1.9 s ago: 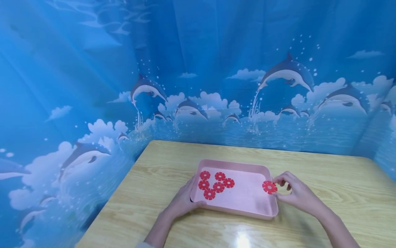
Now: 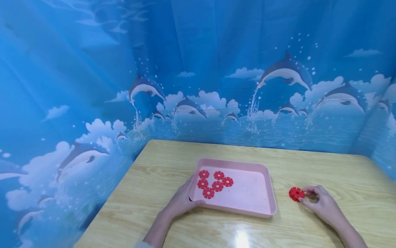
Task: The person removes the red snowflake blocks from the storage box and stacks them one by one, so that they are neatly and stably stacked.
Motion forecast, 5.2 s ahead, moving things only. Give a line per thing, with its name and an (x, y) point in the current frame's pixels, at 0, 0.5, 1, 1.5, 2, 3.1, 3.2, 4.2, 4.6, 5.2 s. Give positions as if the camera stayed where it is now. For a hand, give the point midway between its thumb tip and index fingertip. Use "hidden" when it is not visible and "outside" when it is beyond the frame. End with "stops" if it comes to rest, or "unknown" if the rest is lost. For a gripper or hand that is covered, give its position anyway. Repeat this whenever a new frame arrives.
right hand: (301, 195) (300, 196) (300, 196) (300, 196) (299, 196) (280, 182) (268, 181) (230, 182) stops

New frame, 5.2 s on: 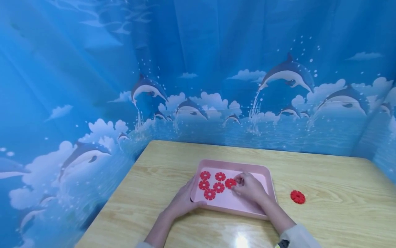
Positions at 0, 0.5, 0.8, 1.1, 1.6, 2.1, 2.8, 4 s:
red snowflake block: (231, 183) (233, 180) (238, 181) (244, 182) (258, 182) (277, 185) (296, 188) (299, 195)
right hand: (233, 185) (236, 182) (241, 183) (247, 185) (262, 185) (280, 187) (298, 190) (302, 198)

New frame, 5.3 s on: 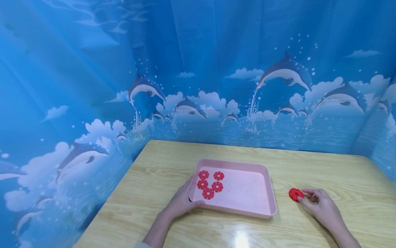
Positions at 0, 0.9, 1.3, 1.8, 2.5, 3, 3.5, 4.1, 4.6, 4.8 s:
red snowflake block: (217, 187) (217, 187) (217, 187) (217, 187) (217, 187) (217, 187) (219, 186) (228, 185) (238, 184) (242, 185)
right hand: (300, 196) (261, 184) (235, 183) (220, 185) (219, 188) (220, 188) (222, 188) (232, 187) (240, 187) (245, 187)

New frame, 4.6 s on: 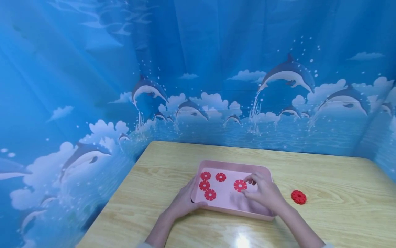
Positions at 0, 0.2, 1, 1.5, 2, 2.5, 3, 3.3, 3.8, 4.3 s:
red snowflake block: (240, 185) (245, 186) (271, 186) (287, 188) (300, 189) (301, 194) (300, 195) stops
right hand: (243, 188) (247, 189) (274, 188) (291, 190) (303, 193) (304, 197) (304, 198) (303, 199) (303, 199) (305, 194)

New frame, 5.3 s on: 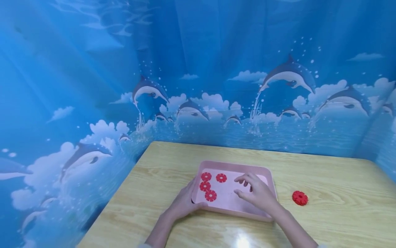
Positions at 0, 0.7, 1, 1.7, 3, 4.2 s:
red snowflake block: (211, 196) (211, 196) (211, 196) (212, 196) (233, 191) (288, 189)
right hand: (235, 187) (214, 195) (213, 196) (214, 196) (236, 193) (292, 192)

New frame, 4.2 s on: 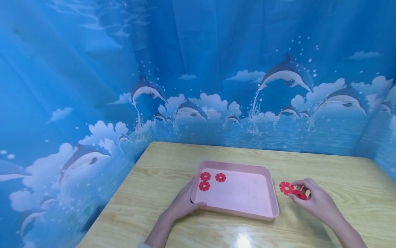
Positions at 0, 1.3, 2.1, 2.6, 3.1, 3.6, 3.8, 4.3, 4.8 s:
red snowflake block: (286, 188) (299, 194) stops
right hand: (291, 190) (303, 197) (303, 198) (302, 193) (266, 188) (224, 186) (215, 187) (206, 186) (207, 187)

